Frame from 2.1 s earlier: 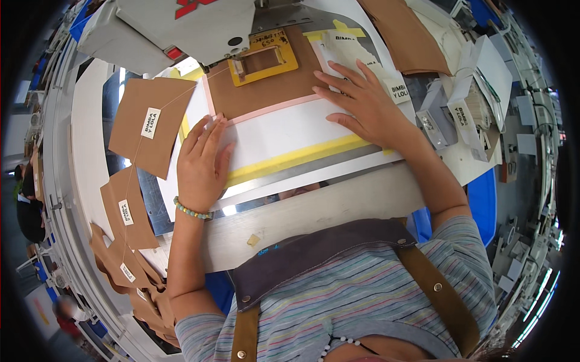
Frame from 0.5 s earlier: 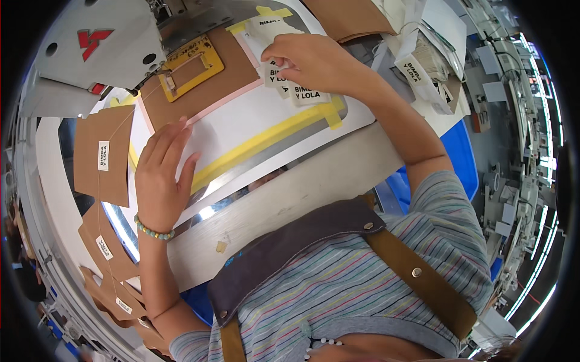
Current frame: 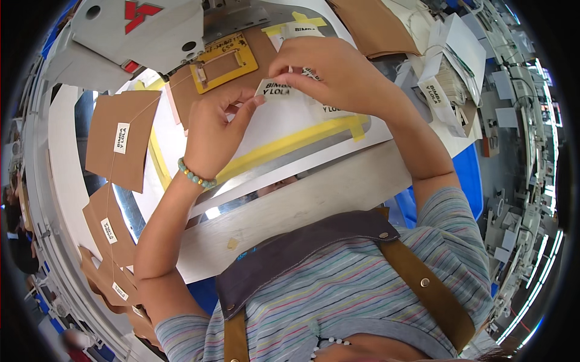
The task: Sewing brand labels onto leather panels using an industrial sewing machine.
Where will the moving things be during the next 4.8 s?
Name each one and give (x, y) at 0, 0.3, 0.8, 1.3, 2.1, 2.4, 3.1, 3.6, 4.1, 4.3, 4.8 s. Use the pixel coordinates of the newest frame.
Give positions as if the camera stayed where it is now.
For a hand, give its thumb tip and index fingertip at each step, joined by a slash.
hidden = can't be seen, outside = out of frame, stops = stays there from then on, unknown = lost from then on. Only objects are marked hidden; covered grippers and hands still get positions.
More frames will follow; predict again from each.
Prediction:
white brand label: (275, 89) (243, 88) (218, 63) (216, 65) (215, 67) (214, 69) (206, 69) (198, 68) stops
left hand: (257, 104)/(255, 93) (231, 105)/(236, 105) (198, 97)/(199, 85) (213, 103)/(211, 75) (200, 105)/(195, 81) (198, 113)/(193, 87) (188, 111)/(184, 86) (200, 104)/(197, 75) (196, 103)/(197, 79) (194, 101)/(200, 84) (194, 99)/(201, 84)
right hand: (282, 82)/(279, 73) (267, 84)/(262, 77) (233, 52)/(233, 47) (249, 54)/(240, 51) (245, 70)/(224, 74) (242, 67)/(221, 75) (237, 58)/(214, 64) (296, 40)/(281, 35) (310, 24)/(298, 21) (309, 25)/(297, 22) (306, 29)/(295, 25)

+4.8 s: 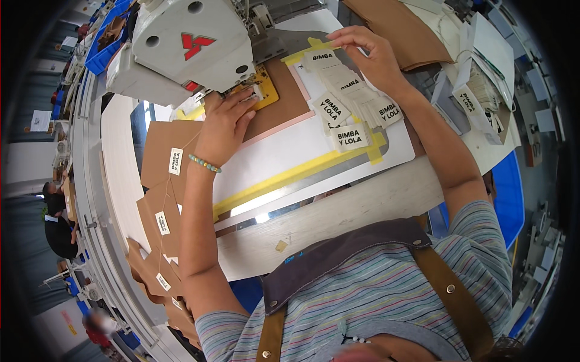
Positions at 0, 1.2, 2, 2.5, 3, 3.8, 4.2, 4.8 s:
brown leather panel: (267, 101) (267, 101) (271, 97) (268, 107) (235, 131) (178, 143) stops
white brand label: (255, 92) (255, 92) (268, 88) (269, 93) (233, 132) (176, 147) stops
brown leather panel: (401, 32) (401, 32) (401, 32) (401, 32) (401, 32) (390, 25) stops
left hand: (248, 114)/(254, 100) (228, 128)/(214, 108) (248, 120)/(242, 119) (241, 134)/(239, 146) (212, 171)/(209, 175) (172, 165)/(164, 153) (259, 148)/(257, 136) (266, 152)/(267, 142)
right hand: (344, 47)/(333, 44) (331, 76)/(316, 68) (306, 118)/(304, 102) (311, 108)/(305, 97) (318, 110)/(317, 100) (404, 57)/(403, 45) (409, 62)/(405, 52) (411, 56)/(410, 57)

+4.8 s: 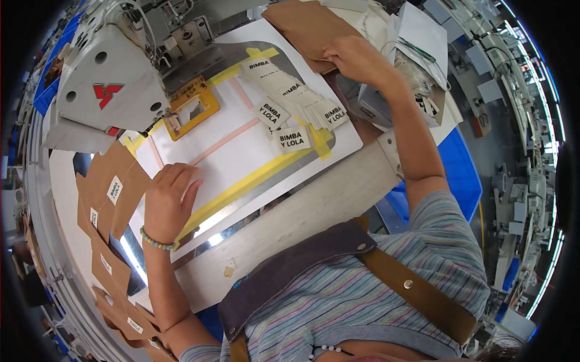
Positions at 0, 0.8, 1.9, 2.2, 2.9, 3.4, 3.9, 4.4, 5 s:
brown leather panel: (310, 31) (312, 34) (275, 48) (225, 81) (198, 122) (196, 123) (196, 123) (197, 125) (197, 130)
left hand: (195, 182)/(194, 172) (203, 177)/(201, 167) (254, 91)/(256, 85) (211, 140)/(213, 131) (189, 193)/(177, 167) (188, 194)/(177, 166) (186, 194)/(176, 168) stops
right hand: (332, 58)/(332, 60) (332, 60)/(335, 60) (320, 56)/(313, 42) (272, 95)/(260, 80) (263, 151)/(248, 118) (264, 146)/(250, 113) (266, 147)/(251, 118) (266, 141)/(254, 116) (268, 72)/(264, 62)

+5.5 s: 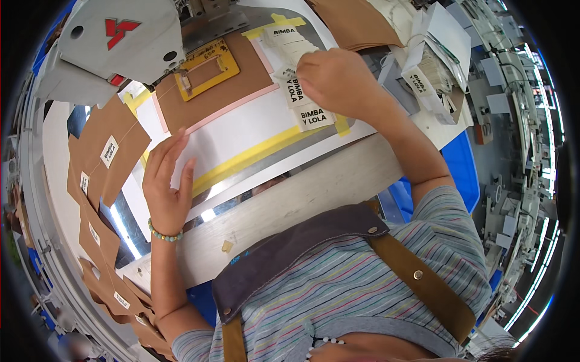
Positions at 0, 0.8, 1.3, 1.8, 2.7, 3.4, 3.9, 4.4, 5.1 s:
white brand label: (301, 69) (223, 140) (208, 66) (202, 75) (202, 73) (198, 76) (196, 70) (175, 83) (175, 83)
left hand: (189, 159)/(185, 134) (226, 139)/(229, 131) (179, 110)/(173, 95) (198, 114)/(194, 86) (200, 109)/(195, 84) (179, 121)/(178, 97) (181, 116)/(180, 94) (176, 114)/(171, 92) (188, 107)/(186, 83)
right hand: (304, 86)/(305, 79) (248, 124)/(241, 117) (222, 54)/(219, 52) (216, 62)/(213, 60) (236, 66)/(222, 66) (229, 69)/(206, 81) (224, 64)/(202, 75) (228, 85)/(216, 87) (456, 318)/(433, 331)

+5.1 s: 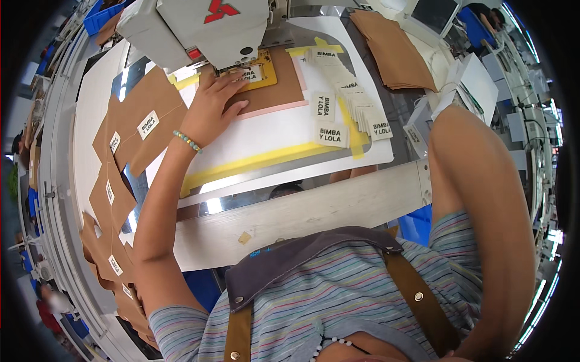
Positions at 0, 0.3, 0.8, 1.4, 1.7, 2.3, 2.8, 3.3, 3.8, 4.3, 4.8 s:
brown leather panel: (149, 123) (149, 123) (149, 123) (149, 123) (149, 123) (149, 123) (149, 123) (149, 123) (121, 134) (114, 169) (114, 169)
white brand label: (148, 124) (148, 124) (148, 124) (148, 124) (148, 124) (148, 124) (148, 124) (148, 124) (119, 138) (113, 169) (113, 169)
brown leather panel: (258, 86) (258, 86) (258, 86) (258, 86) (258, 86) (258, 86) (251, 90) (182, 120) (173, 118) (173, 118) (176, 106)
white brand label: (250, 74) (250, 74) (250, 74) (250, 74) (250, 74) (250, 74) (255, 85) (187, 121) (187, 100) stops
left hand: (239, 101)/(242, 79) (240, 105)/(244, 84) (240, 106)/(245, 86) (235, 93)/(233, 74) (215, 103)/(205, 78) (234, 109)/(226, 83) (230, 113)/(222, 112) (161, 151)/(155, 150) (123, 141)/(111, 136) (150, 133)/(137, 118) (193, 118)/(185, 89)
right hand: (452, 326)/(430, 339) (473, 333)/(451, 350) (430, 277)/(403, 286) (385, 246)/(353, 245) (357, 200)/(328, 181) (301, 104)/(304, 91) (291, 98)/(296, 91) (344, 71)/(346, 64) (390, 84)/(391, 69) (381, 73)/(390, 69) (384, 72)/(389, 71)

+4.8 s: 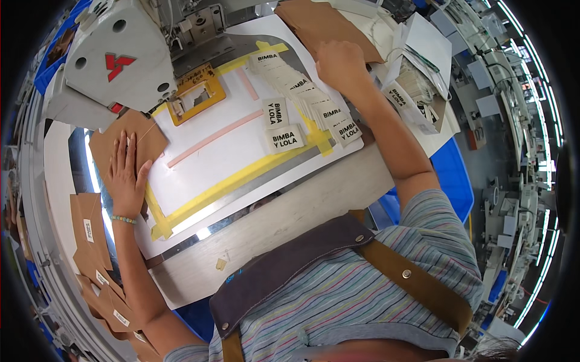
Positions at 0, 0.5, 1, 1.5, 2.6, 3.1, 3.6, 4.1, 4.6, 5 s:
brown leather panel: (322, 30) (309, 28) (279, 39) (227, 88) (202, 110) (193, 114) (190, 116) (180, 121) (188, 116) (195, 113)
left hand: (147, 160)/(132, 133) (187, 147)/(183, 122) (271, 70)/(279, 48) (202, 139)/(207, 131) (183, 166)/(180, 149) (188, 177)/(181, 150) (184, 177)/(174, 152) (188, 177)/(176, 151) (187, 177)/(176, 150) (183, 178)/(173, 151)
right hand: (322, 59)/(328, 55) (323, 36)/(320, 28) (307, 72)/(302, 64) (288, 68)/(274, 62) (289, 93)/(277, 71) (262, 144)/(249, 112) (265, 141)/(255, 109) (265, 149)/(250, 117) (268, 142)/(249, 113) (267, 150)/(245, 120)

